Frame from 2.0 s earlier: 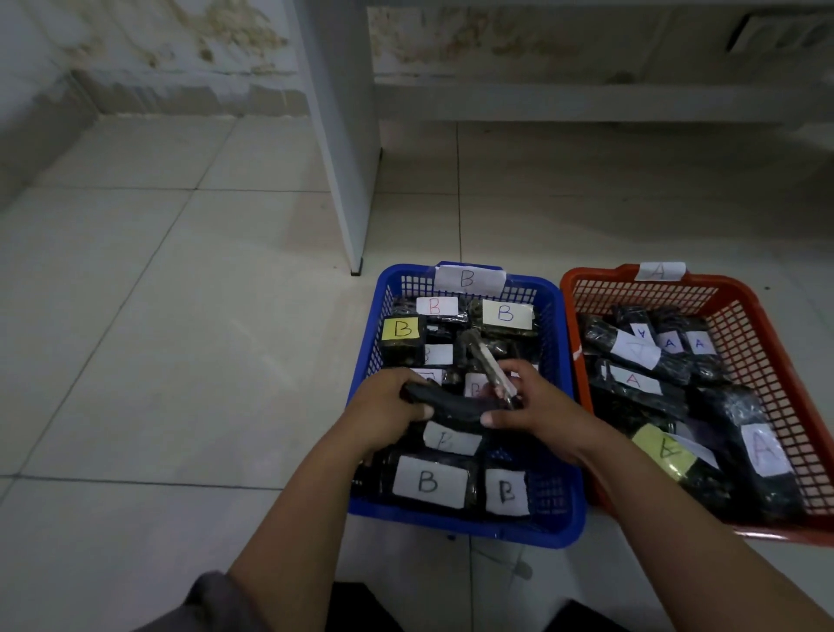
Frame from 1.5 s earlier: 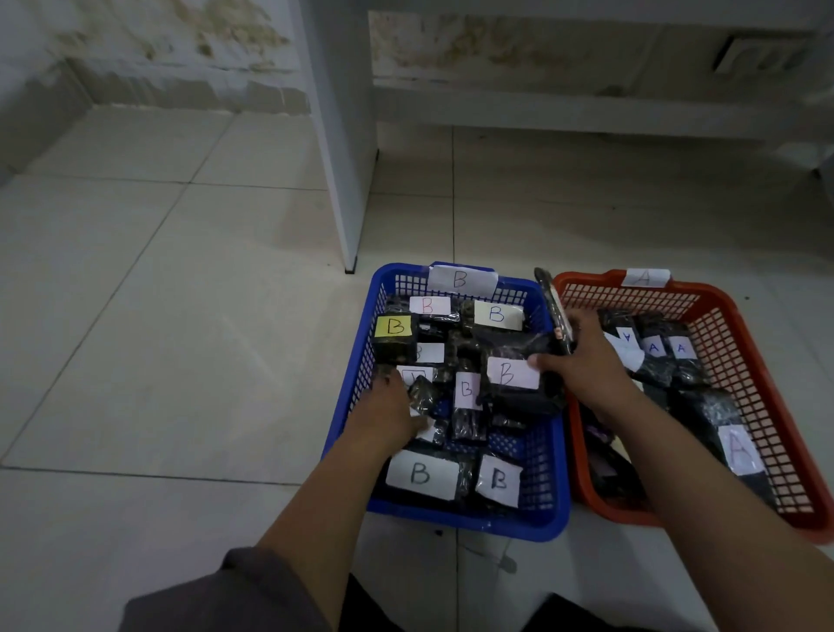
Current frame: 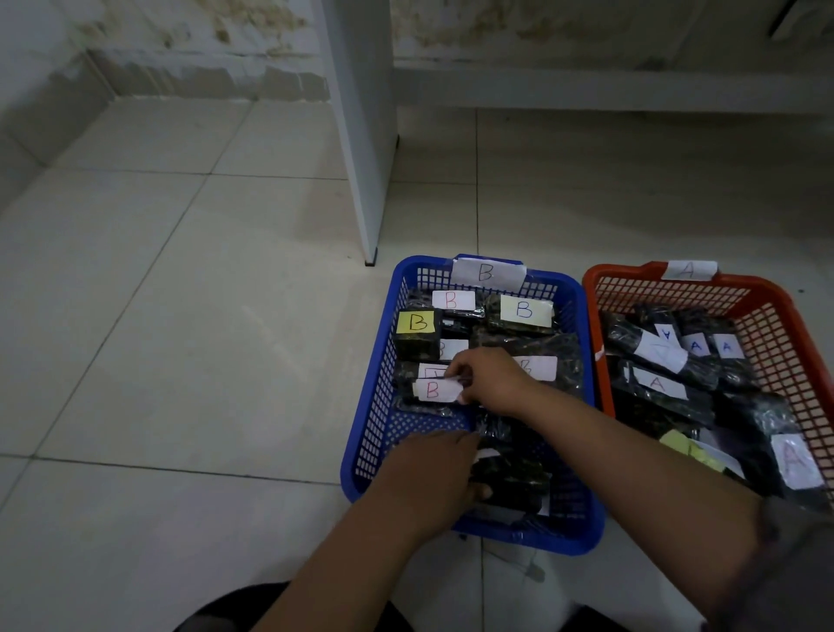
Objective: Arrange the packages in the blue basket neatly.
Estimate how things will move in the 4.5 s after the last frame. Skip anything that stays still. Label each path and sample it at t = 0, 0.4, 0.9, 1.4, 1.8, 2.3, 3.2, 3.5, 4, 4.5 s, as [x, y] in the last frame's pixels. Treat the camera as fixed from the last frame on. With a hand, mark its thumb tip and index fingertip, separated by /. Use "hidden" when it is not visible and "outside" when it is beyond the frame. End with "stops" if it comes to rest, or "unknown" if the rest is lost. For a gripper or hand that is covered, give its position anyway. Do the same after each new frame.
black package with large white label, black B: [502, 506] [494, 508] [482, 500] [482, 500] [482, 495] [480, 485] [483, 427] [501, 412] [513, 421] [513, 419]
black package with long strip label, red B: hidden hidden [480, 448] [494, 433] [473, 434] [474, 429] [495, 397] [517, 379] [531, 388] [537, 387]
slim black package with white label, red B: [437, 390] [427, 405] [430, 422] stops
small black package with blue B: hidden hidden hidden hidden hidden hidden [465, 490] [469, 491] [449, 464] [432, 438]
left hand: [495, 479]/[490, 425] [491, 487]/[484, 448] [465, 477]/[462, 447] [469, 467]/[457, 407] [456, 480]/[438, 369] [441, 483]/[419, 372] [405, 411]/[417, 372] [466, 496]/[453, 448] [436, 453]/[438, 437] [413, 405]/[425, 395]
right hand: [460, 403]/[446, 371] [452, 402]/[451, 386] [507, 481]/[477, 425] [542, 445]/[533, 430] [492, 480]/[502, 450] [483, 488]/[484, 422] [491, 444]/[489, 363] [510, 426]/[514, 346] [522, 433]/[528, 360] [522, 432]/[534, 372]

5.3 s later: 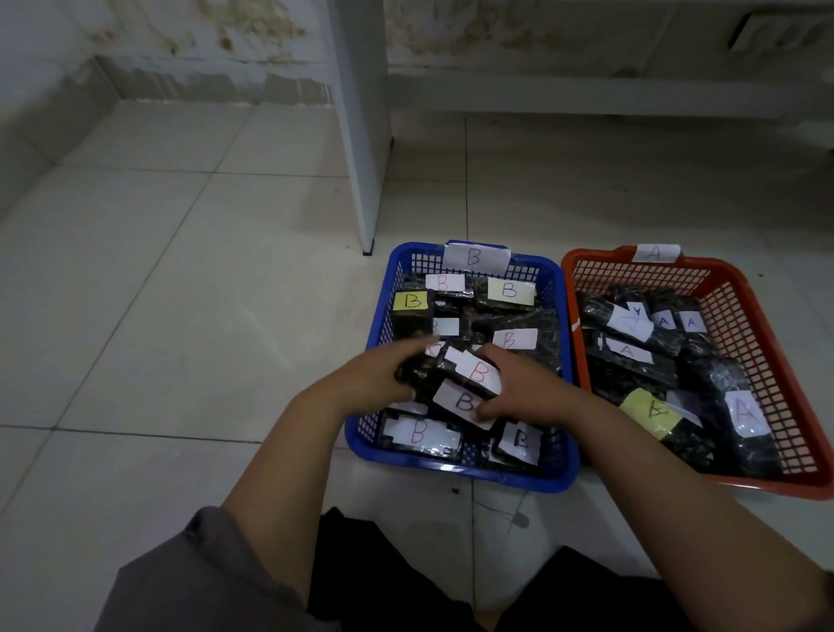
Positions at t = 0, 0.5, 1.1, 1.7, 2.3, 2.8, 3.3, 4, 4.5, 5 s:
black package with large white label, black B: [463, 403] [469, 397] [458, 431] [460, 441] stops
black package with long strip label, red B: [473, 369] [494, 344] [530, 376] [504, 291] [492, 337] [506, 350] [521, 363] [521, 363] [483, 385] [525, 341]
wide flat black package, thin B label: [516, 339] [516, 339] [516, 339] [516, 339] [514, 339] [512, 340] [465, 316] [464, 323] stops
slim black package with white label, red B: [427, 361] [429, 355] [448, 367] [464, 370] [434, 383] [458, 395] [455, 394] [454, 393] [445, 387] [434, 361]
left hand: [416, 394]/[442, 336] [439, 399]/[437, 372] [453, 421]/[461, 382] [461, 378]/[466, 359] [422, 392]/[427, 369] [440, 397]/[459, 360] [436, 396]/[459, 366] [438, 394]/[457, 362] [447, 401]/[452, 369] [421, 362]/[433, 339]
right hand: [472, 414]/[467, 360] [485, 382]/[493, 321] [549, 383]/[544, 357] [527, 286]/[517, 274] [516, 332]/[504, 317] [495, 365]/[495, 325] [468, 343]/[474, 304] [479, 315]/[480, 293] [505, 390]/[501, 370] [543, 348]/[549, 337]

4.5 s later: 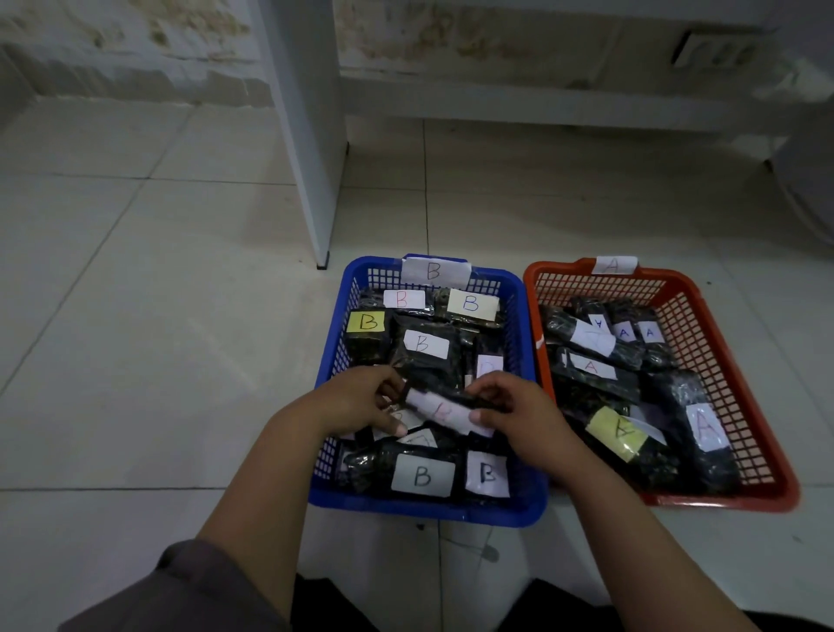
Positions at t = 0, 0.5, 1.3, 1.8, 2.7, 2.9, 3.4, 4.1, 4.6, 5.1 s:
black package with large white label, black B: [422, 476] [422, 476] [422, 476] [422, 476] [422, 476] [424, 485] [422, 474] [424, 422] [478, 418] [498, 390]
black package with long strip label, red B: [446, 412] [489, 362] [470, 358] [460, 393] [460, 416] [458, 427] [455, 402] [478, 429] stops
long black package with pink label, large red B: [422, 439] [422, 439] [422, 439] [437, 437] [446, 457] [440, 461] [440, 461] [440, 461] [440, 461] [438, 471]
slim black package with white label, red B: [404, 420] [393, 389] [397, 393] [387, 387] stops
left hand: [407, 433]/[413, 396] [379, 389]/[391, 364] [372, 374]/[377, 366] [435, 468]/[424, 424] [417, 482]/[432, 432] [399, 471]/[417, 440] [398, 456]/[418, 433] [404, 417]/[412, 396] [442, 419]/[424, 398] [431, 471]/[446, 439]
right hand: [469, 417]/[464, 396] [507, 368]/[513, 357] [495, 360]/[492, 347] [484, 371]/[474, 356] [484, 367]/[465, 360] [453, 411]/[447, 378] [461, 389]/[459, 375] [481, 460]/[477, 418] [488, 407]/[475, 384] [513, 379]/[510, 359]

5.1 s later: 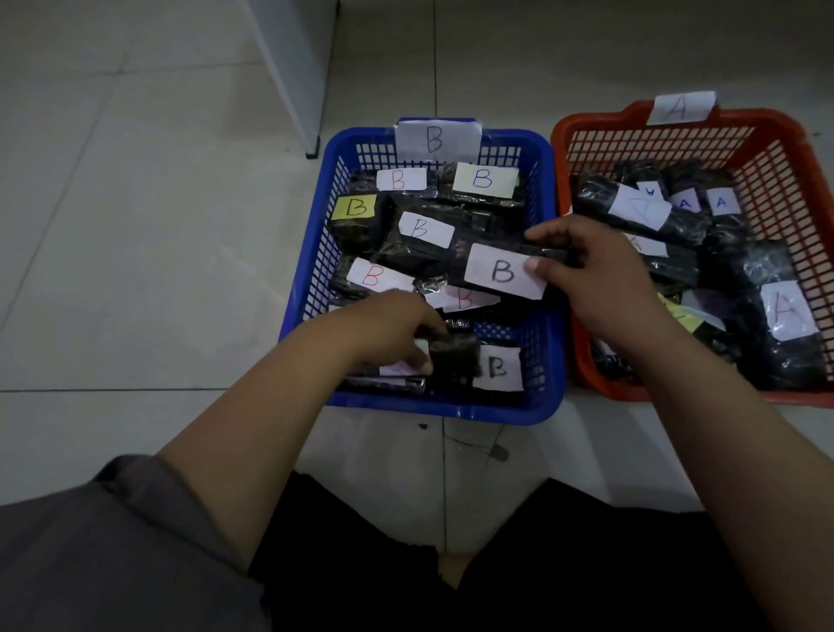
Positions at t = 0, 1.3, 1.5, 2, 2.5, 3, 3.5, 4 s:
black package with large white label, black B: [504, 270] [511, 273] [506, 284] [511, 287] [539, 271] [530, 276] [505, 304] [474, 372]
small square black package, bold black B: [498, 367] [498, 367] [498, 367] [498, 367] [500, 367] [492, 375] [385, 340] [356, 318]
long black package with pink label, large red B: [414, 357] [371, 220] [401, 252] [401, 271] [389, 274] stops
left hand: [429, 368]/[449, 336] [373, 223]/[378, 181] [401, 253]/[411, 223] [405, 273]/[403, 247] [496, 374]/[481, 325] [497, 377]/[475, 339] [390, 350]/[386, 317] [358, 325]/[359, 294]
right hand: [526, 259]/[523, 233] [539, 259]/[535, 236] [529, 270]/[523, 246] [533, 270]/[533, 248] [562, 255]/[569, 234] [557, 260]/[561, 242] [528, 291]/[529, 272] [499, 344]/[492, 335]

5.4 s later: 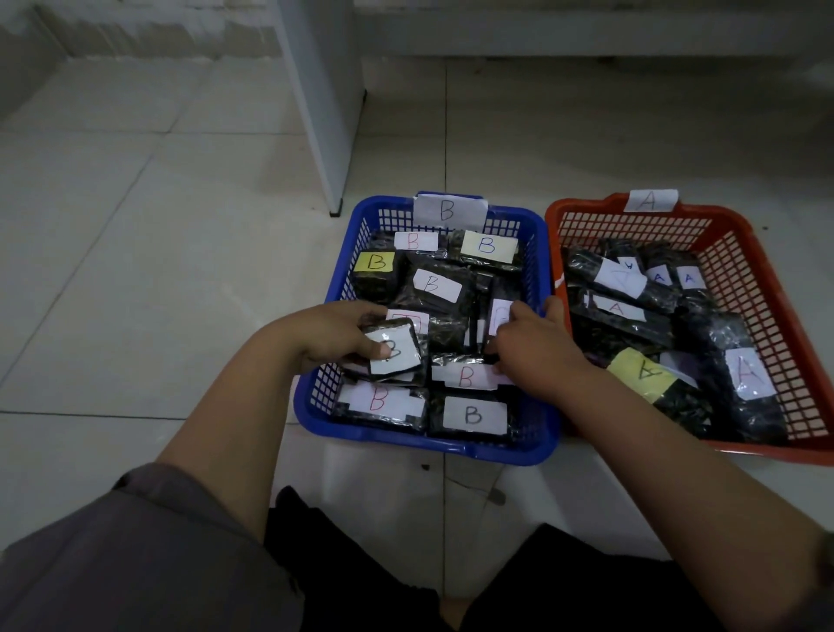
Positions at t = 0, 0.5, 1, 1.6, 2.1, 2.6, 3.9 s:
small square black package, bold black B: [392, 348] [457, 368] [441, 412] stops
black package with long strip label, red B: [469, 374] [467, 374] [466, 374] [461, 369] [453, 362] [456, 370] [444, 373]
long black package with pink label, large red B: [410, 323] [410, 323] [410, 323] [407, 323] [396, 275] [364, 271] [487, 309]
left hand: [389, 355]/[399, 321] [448, 374]/[449, 355] [441, 414]/[428, 385] [404, 324]/[406, 290] [397, 284]/[397, 254] [376, 272]/[358, 258] [394, 337]/[398, 336]
right hand: [503, 355]/[500, 354] [469, 397]/[463, 329] [504, 399]/[497, 394] [480, 351]/[473, 342] [463, 341]/[458, 336] [470, 346]/[466, 340] [493, 327]/[494, 308]

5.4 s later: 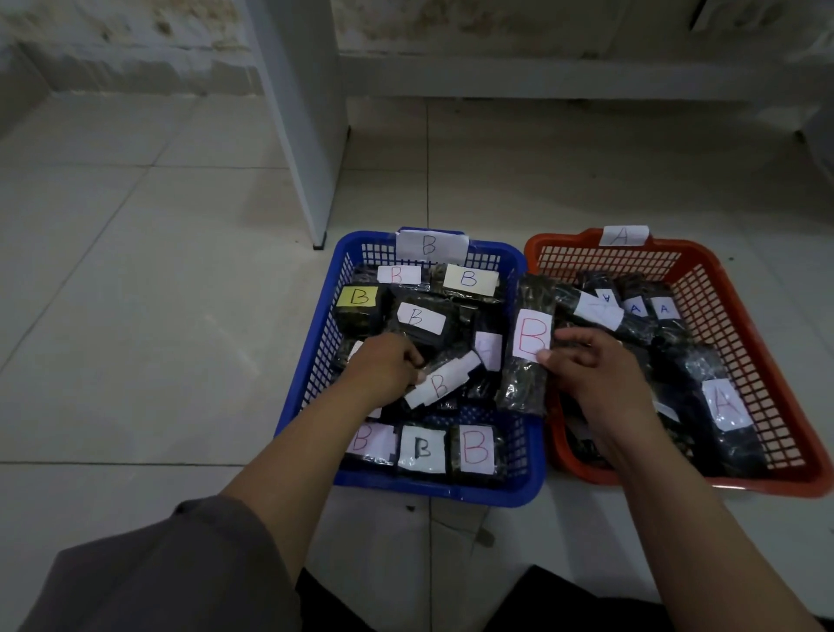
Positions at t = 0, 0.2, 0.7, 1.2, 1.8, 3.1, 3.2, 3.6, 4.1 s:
black package with long strip label, red B: [443, 378] [443, 403] [436, 406] stops
long black package with pink label, large red B: [530, 337] [524, 341] [504, 352] [474, 338] [471, 349] [468, 342] [469, 343] [466, 349] [466, 350]
slim black package with white label, red B: hidden [364, 356] [364, 356] hidden hidden hidden hidden [381, 362] [390, 364]
left hand: [424, 376]/[424, 363] [424, 374]/[435, 370] [427, 374]/[442, 367] [434, 397]/[430, 324] [434, 378]/[431, 327] [433, 384]/[422, 311] [420, 373]/[413, 315] [363, 396]/[375, 369] [381, 383]/[387, 370]
right hand: [538, 353]/[548, 335] [532, 358]/[541, 339] [511, 366]/[521, 347] [487, 346]/[490, 323] [499, 346]/[487, 340] [470, 363]/[477, 337] [475, 362]/[480, 336] [477, 369]/[479, 327] [476, 368]/[478, 327]

